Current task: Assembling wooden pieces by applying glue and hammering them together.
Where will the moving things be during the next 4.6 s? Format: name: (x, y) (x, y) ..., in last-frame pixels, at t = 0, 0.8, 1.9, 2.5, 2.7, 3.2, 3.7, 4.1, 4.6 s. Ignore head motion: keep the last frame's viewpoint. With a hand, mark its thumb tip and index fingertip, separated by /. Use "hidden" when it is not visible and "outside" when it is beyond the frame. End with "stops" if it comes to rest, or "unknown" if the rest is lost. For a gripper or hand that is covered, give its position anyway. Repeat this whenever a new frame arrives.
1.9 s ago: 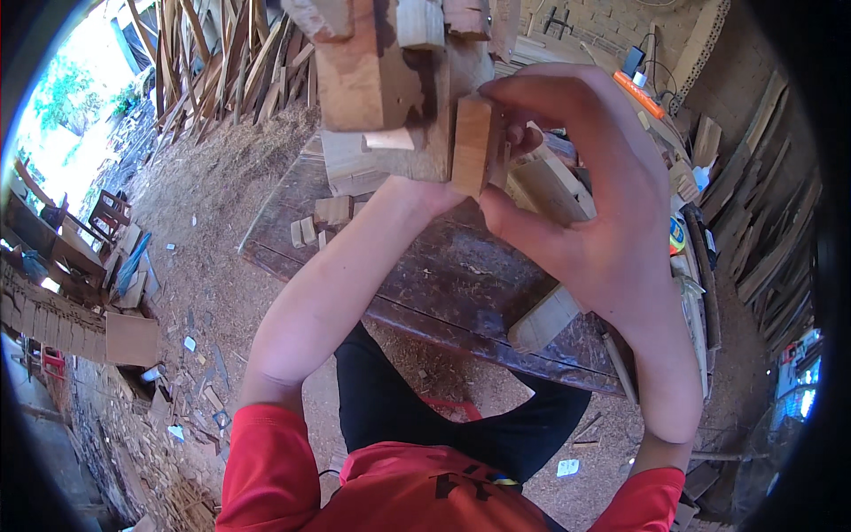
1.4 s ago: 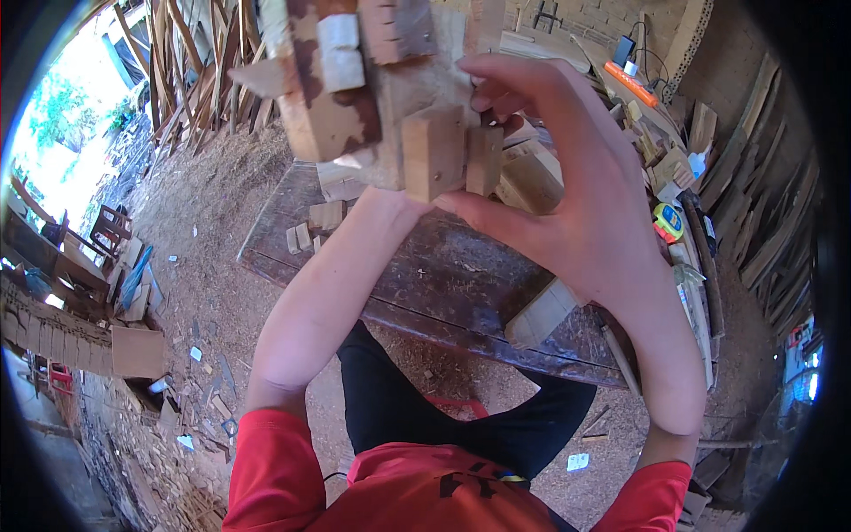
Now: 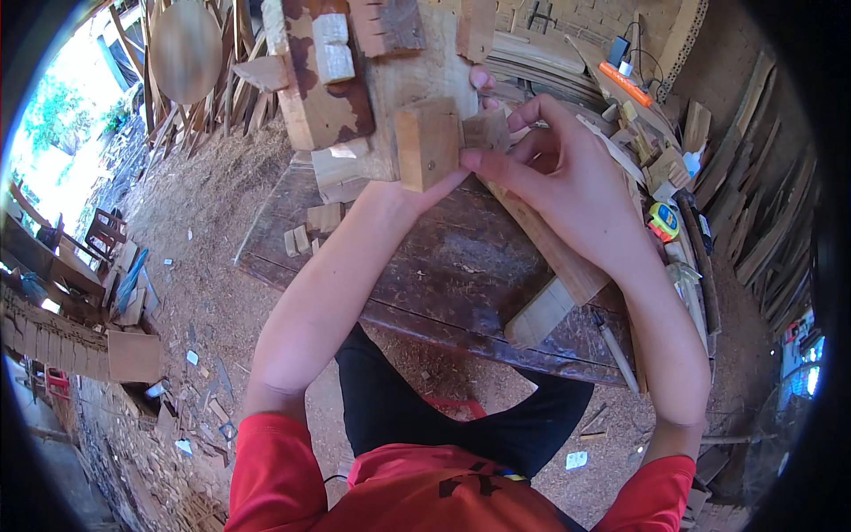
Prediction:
wooden assembly of joined blocks: (392, 80) (391, 84) (419, 88) (554, 121) (561, 127) (588, 166) (589, 165) (588, 158) (591, 158)
left hand: (429, 69)/(465, 63) (419, 74)/(463, 62) (489, 94)/(503, 76) (453, 53)/(492, 62) (462, 61)/(490, 64) (494, 76)/(526, 86) (498, 77)/(529, 84) (497, 79)/(525, 76) (493, 79)/(520, 81)
right hand: (492, 159)/(517, 134) (496, 174)/(509, 97) (483, 219)/(500, 129) (660, 76)/(613, 44) (673, 66)/(608, 36) (713, 64)/(553, 24) (726, 67)/(562, 16) (705, 42)/(557, 8) (685, 31)/outside

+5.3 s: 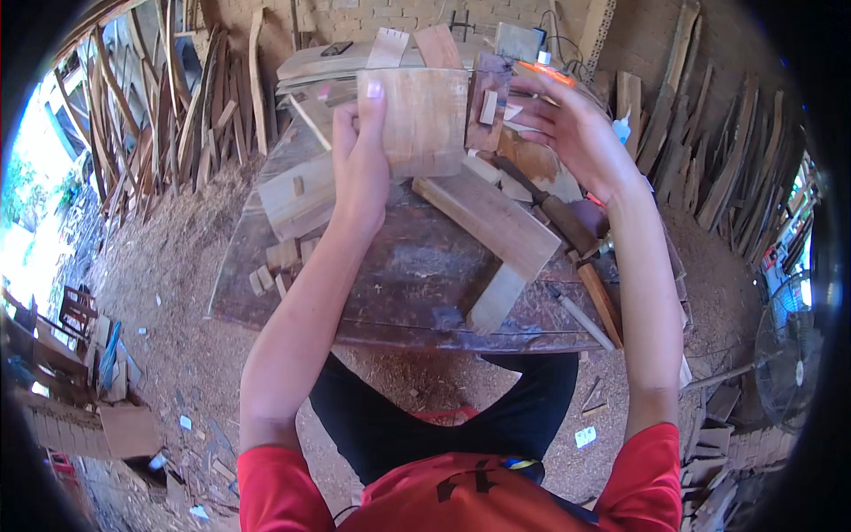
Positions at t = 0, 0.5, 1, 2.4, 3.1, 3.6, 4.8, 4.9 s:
wooden assembly of joined blocks: (436, 113) (439, 119) (454, 121) (472, 145) (471, 145) (473, 144) (399, 131) (360, 138)
left hand: (372, 92)/(385, 112) (376, 97)/(387, 120) (378, 99)/(388, 103) (437, 121)/(405, 116) (440, 120)/(410, 113) (453, 118)/(423, 104) (326, 94)/(381, 77) (345, 94)/(389, 69)
right hand: (551, 76)/(513, 85) (499, 145)/(507, 105) (523, 126)/(528, 78) (555, 143)/(548, 119) (547, 149)/(538, 133) (549, 144)/(545, 117) (548, 125)/(518, 115) (545, 127)/(516, 116)

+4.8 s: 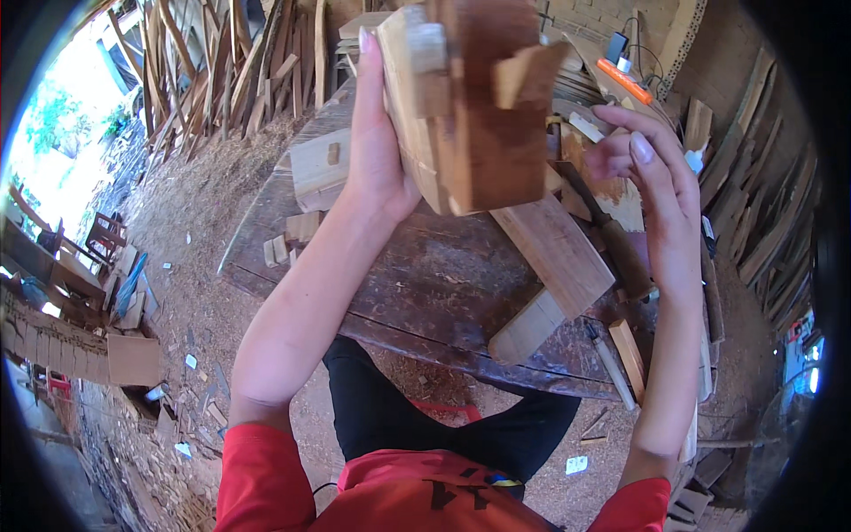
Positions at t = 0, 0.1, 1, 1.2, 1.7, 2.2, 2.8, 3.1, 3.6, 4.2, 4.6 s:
wooden assembly of joined blocks: (459, 104) (408, 105) (352, 128) (417, 112) (510, 106) (531, 117) (529, 119) (346, 61) (333, 89) (332, 92) (323, 93)
left hand: (373, 47)/(445, 38) (397, 49)/(457, 30) (367, 75)/(436, 46) (332, 56)/(429, 31) (433, 54)/(436, 50) (488, 78)/(460, 68) (506, 137)/(467, 66) (342, 66)/(296, 45) (327, 90)/(291, 87) (334, 97)/(295, 90) (319, 101)/(287, 91)
right hand: (640, 138)/(604, 115) (636, 139)/(602, 117) (616, 146)/(603, 150) (633, 136)/(616, 162) (535, 212)/(544, 166) (546, 184)/(551, 149) (540, 185)/(547, 154) (529, 197)/(541, 140) (533, 193)/(540, 144) stops

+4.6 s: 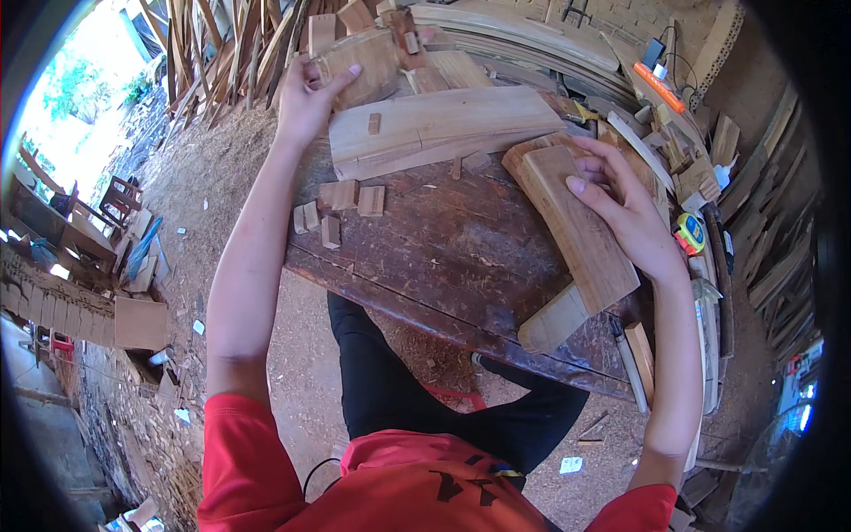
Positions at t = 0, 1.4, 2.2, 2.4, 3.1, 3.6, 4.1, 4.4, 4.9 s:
thick brown wooden plank: (578, 226) (578, 226) (578, 226) (578, 226) (578, 226) (578, 226) (669, 165) (651, 179) (634, 151)
pale wooden slat with rounded end: (553, 319) (553, 319) (553, 319) (553, 319) (553, 319) (553, 319) (553, 319) (577, 301) (600, 123)
left hand: (359, 72)/(325, 60) (283, 24)/(241, 15) (567, 128)/(570, 111) (567, 137)/(572, 119) (560, 143)/(563, 124) (547, 112)/(540, 94) (602, 210)/(563, 192) (579, 327)/(554, 284) (595, 136)/(593, 139)
right hand: (576, 182)/(579, 143) (719, 122)/(697, 99) (718, 173)/(746, 176) (687, 177)/(719, 178) (694, 185)/(717, 169) (613, 236)/(647, 173) (675, 208)/(704, 165) (655, 219)/(677, 178) (642, 175)/(642, 144)

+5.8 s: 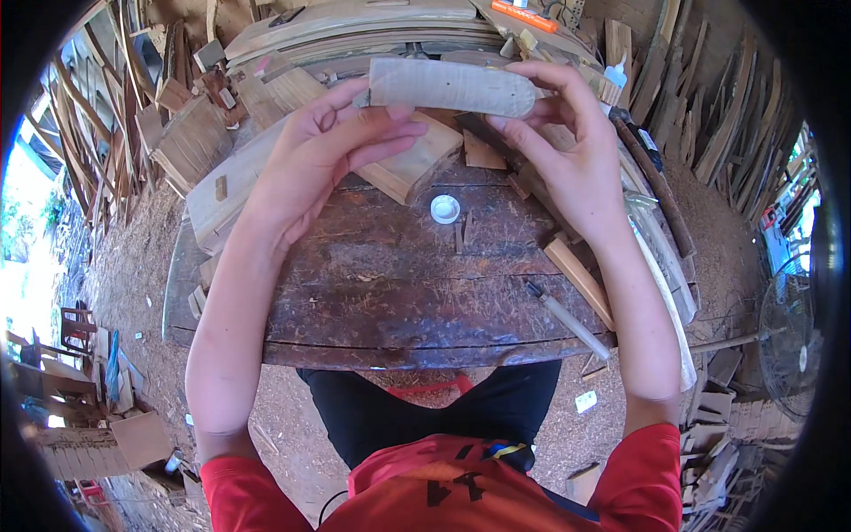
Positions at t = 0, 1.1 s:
pale wooden slat with rounded end: (449, 88) (428, 97)
left hand: (392, 107)/(409, 88) (366, 70)/(388, 77)
right hand: (504, 128)/(517, 74) (484, 148)/(483, 108)

